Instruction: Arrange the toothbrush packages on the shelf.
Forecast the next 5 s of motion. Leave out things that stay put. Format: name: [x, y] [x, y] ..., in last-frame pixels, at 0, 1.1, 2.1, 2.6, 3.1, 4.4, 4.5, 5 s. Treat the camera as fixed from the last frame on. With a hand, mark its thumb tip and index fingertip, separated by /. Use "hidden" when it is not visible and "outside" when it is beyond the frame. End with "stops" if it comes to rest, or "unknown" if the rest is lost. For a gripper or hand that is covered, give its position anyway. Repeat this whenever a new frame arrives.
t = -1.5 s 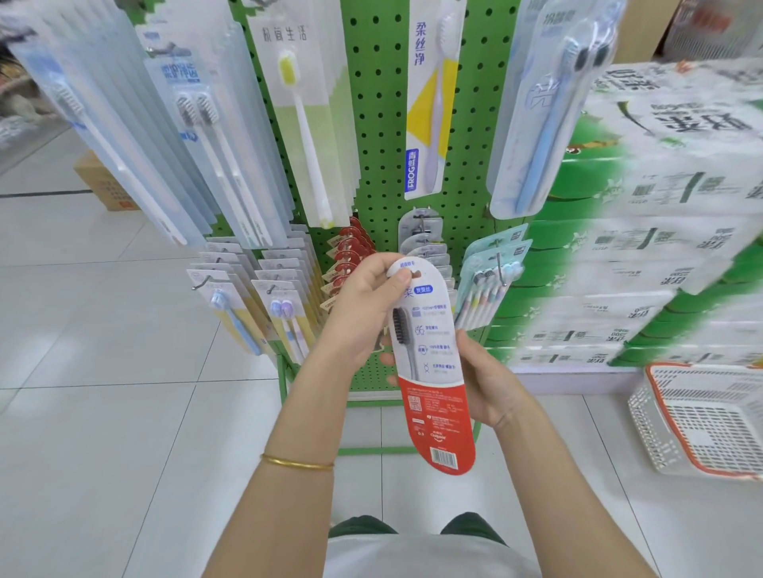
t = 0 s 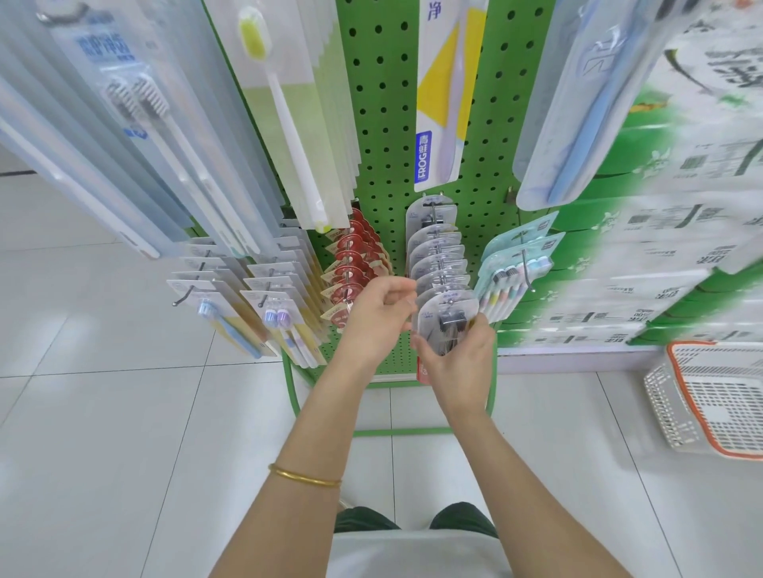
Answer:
red and white twin toothbrush pack: [444, 328] [441, 321] [438, 310] [433, 317] [427, 321] hidden hidden hidden
red and white twin toothbrush pack: [430, 214] [430, 214] [421, 208] [397, 218] [385, 254] [455, 309] [463, 298] [473, 290]
left hand: [407, 294]/[417, 281] [395, 240]/[420, 230] [385, 205]/[390, 199] [379, 232]/[371, 222] [355, 256]/[348, 261] [475, 337]/[425, 261] [483, 373]/[439, 283] [474, 404]/[444, 293]
right hand: [414, 340]/[472, 318] [443, 333]/[483, 311] [457, 320]/[467, 285] [448, 322]/[456, 288] [414, 315]/[427, 283] [472, 294]/[471, 308] [480, 285]/[482, 304] [494, 271]/[464, 272]

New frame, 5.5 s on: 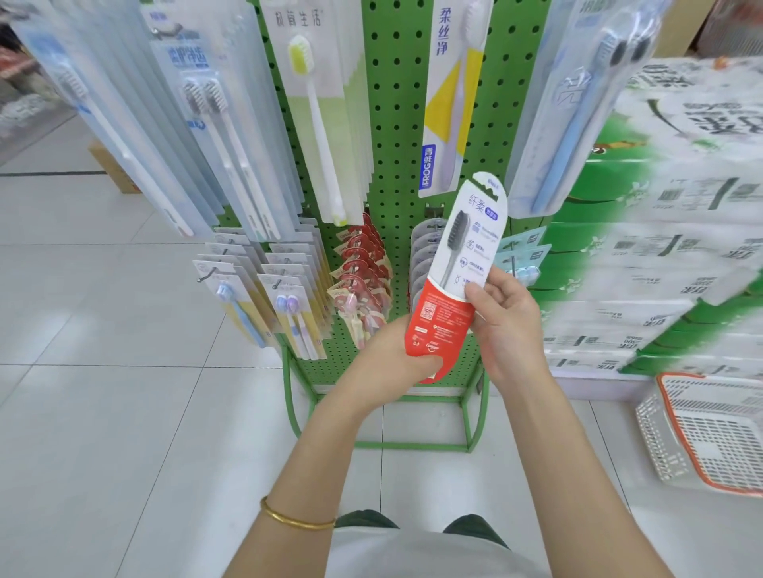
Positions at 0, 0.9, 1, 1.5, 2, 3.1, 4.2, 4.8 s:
red and white twin toothbrush pack: [458, 277] [420, 333] [427, 338] [435, 355] [437, 347] [440, 324] [440, 310] [437, 299]
left hand: [445, 363]/[444, 337] [389, 239]/[403, 252] [394, 241]/[410, 249] [410, 248]/[431, 246] [447, 294]/[451, 286] [434, 327]/[427, 302] [423, 325]/[424, 297] [383, 331]/[389, 316]
right hand: [464, 286]/[470, 263] [434, 338]/[427, 319] [440, 332]/[418, 319] [430, 365]/[399, 336] [397, 354]/[440, 309] [422, 334]/[462, 320] [422, 324]/[465, 302] [410, 310]/[412, 292]

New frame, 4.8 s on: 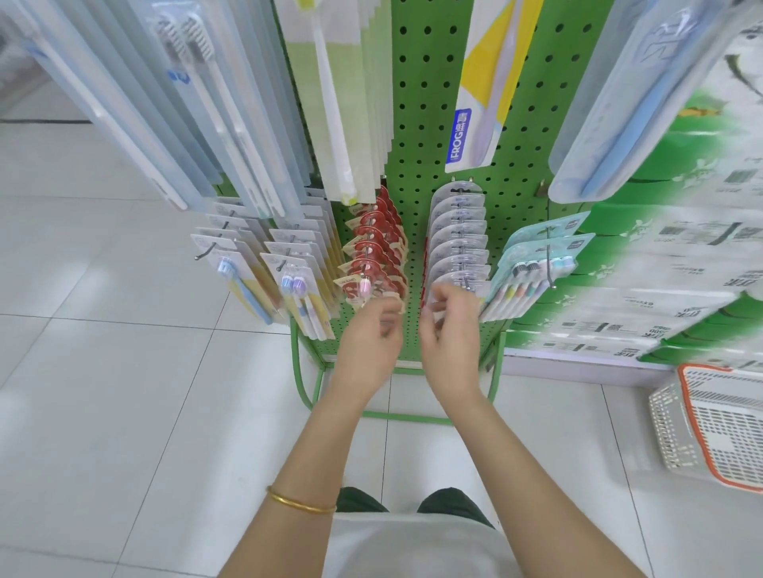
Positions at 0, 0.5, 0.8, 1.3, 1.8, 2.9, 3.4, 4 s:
red and white twin toothbrush pack: [458, 293] [440, 289] stops
red and yellow pink-toothbrush pack: [370, 291] [343, 297] [324, 297] [316, 333] [308, 375] [357, 341] [342, 329] [313, 332]
left hand: [396, 326]/[403, 308] [310, 314]/[316, 293] [301, 310]/[309, 288] [301, 307]/[315, 299] [347, 319]/[343, 314] [349, 421]/[363, 327] [342, 400]/[363, 368] [345, 362]/[350, 341]
right hand: [427, 305]/[430, 284] [378, 268]/[378, 256] [369, 277]/[369, 274] [376, 280]/[374, 279] [387, 311]/[378, 323] [451, 316]/[430, 346] [410, 320]/[427, 316] [373, 327]/[374, 317]

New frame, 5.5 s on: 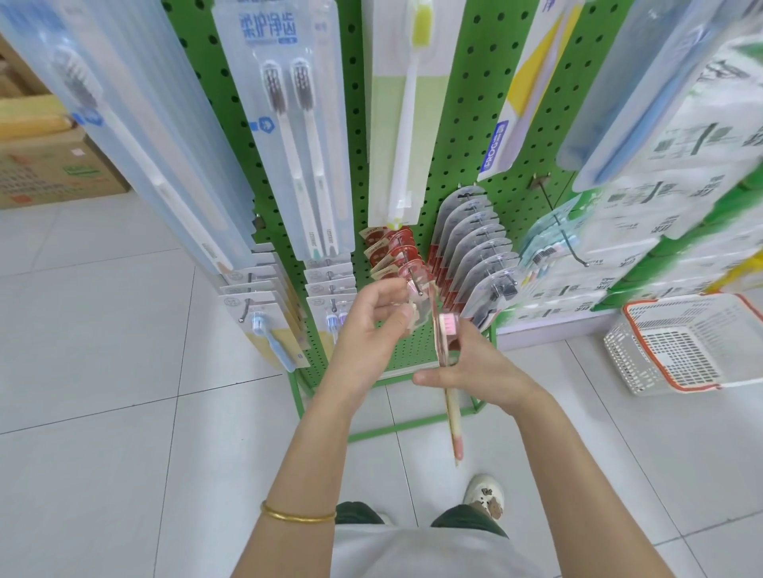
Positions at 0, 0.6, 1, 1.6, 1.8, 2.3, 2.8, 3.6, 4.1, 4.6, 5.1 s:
red and yellow pink-toothbrush pack: [447, 364] [422, 331] [417, 320] [416, 310] [420, 316] [414, 318] stops
red and yellow pink-toothbrush pack: hidden hidden hidden [401, 270] [404, 270] [444, 307] [481, 383] [424, 410] [460, 376] [486, 342] [461, 335]
left hand: [407, 306]/[409, 280] [405, 323]/[412, 316] [393, 312]/[401, 309] [401, 328]/[391, 290] [403, 325]/[391, 287] [401, 340]/[393, 296] [441, 338]/[428, 311] [389, 333]/[377, 327] [480, 400]/[428, 319] [487, 451]/[453, 337] [446, 425]/[463, 384]
right hand: [404, 379]/[422, 329] [400, 346]/[444, 303] [449, 288]/[441, 262] [417, 260]/[413, 261] [420, 260]/[418, 260] [447, 269]/[441, 269] [502, 305]/[489, 305] [427, 358]/[415, 370] [485, 335]/[476, 342] [517, 313]/[504, 318] [476, 325]/[493, 313]

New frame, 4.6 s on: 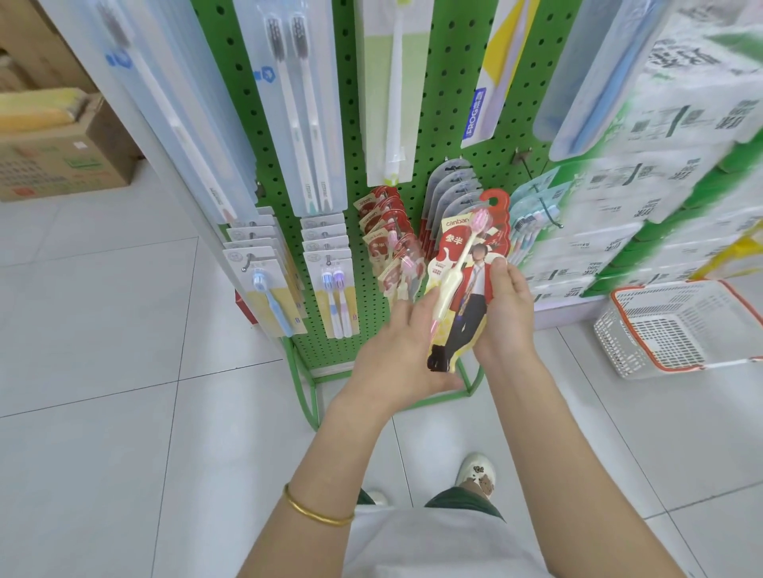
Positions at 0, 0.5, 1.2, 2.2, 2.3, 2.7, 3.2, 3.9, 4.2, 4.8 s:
red and yellow pink-toothbrush pack: [465, 284] [443, 278] [409, 310] [402, 306] [415, 309] [412, 290] [407, 270] [404, 254] stops
red and yellow pink-toothbrush pack: hidden hidden hidden hidden hidden hidden hidden hidden [389, 224] [431, 251]
left hand: [465, 379]/[436, 281] [429, 358]/[445, 323] [386, 263]/[379, 262] [382, 251]/[400, 228] [373, 252]/[387, 224] [371, 253]/[378, 227] [386, 239]/[390, 218] [379, 247]/[386, 222] [379, 250]/[388, 224] [382, 246]/[393, 224]
right hand: [493, 259]/[481, 262] [457, 271]/[472, 260] [423, 304]/[416, 282] [383, 325]/[390, 280] [391, 311]/[412, 273] [384, 297]/[432, 267] [374, 285]/[425, 260] [414, 202]/[408, 194] [402, 213]/[398, 211] [432, 221]/[429, 221]

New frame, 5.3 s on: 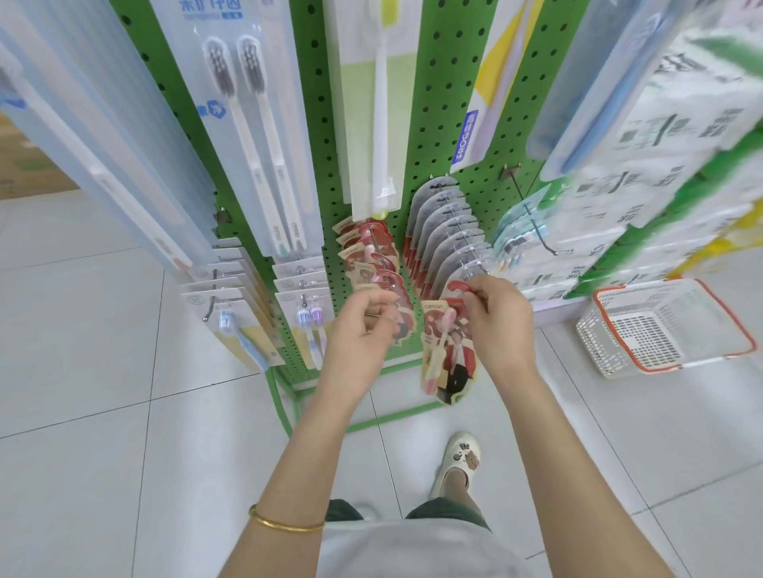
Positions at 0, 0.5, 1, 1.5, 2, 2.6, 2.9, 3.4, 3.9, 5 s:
red and yellow pink-toothbrush pack: [391, 312] [378, 322] [378, 322] [378, 322] [378, 322] [378, 322] [378, 322] hidden hidden hidden
red and yellow pink-toothbrush pack: [449, 346] [409, 383] [406, 381] [442, 339] [468, 315] [439, 301] [429, 311] [396, 366] [395, 371] [396, 331]
left hand: [393, 309]/[401, 296] [419, 335]/[411, 320] [372, 305]/[366, 303] [442, 367]/[402, 289] [457, 418]/[429, 325] [420, 383]/[433, 337] [420, 344]/[425, 345] [381, 302]/[378, 292] [379, 301]/[385, 294] [365, 310]/[365, 291]
right hand: [472, 293]/[464, 300] [429, 296]/[415, 294] [411, 335]/[406, 350] [469, 303]/[463, 316] [497, 293]/[489, 304] [450, 298]/[466, 298] [446, 312]/[447, 302] [412, 377]/[427, 366] [406, 377]/[385, 346] [365, 346]/[415, 306]

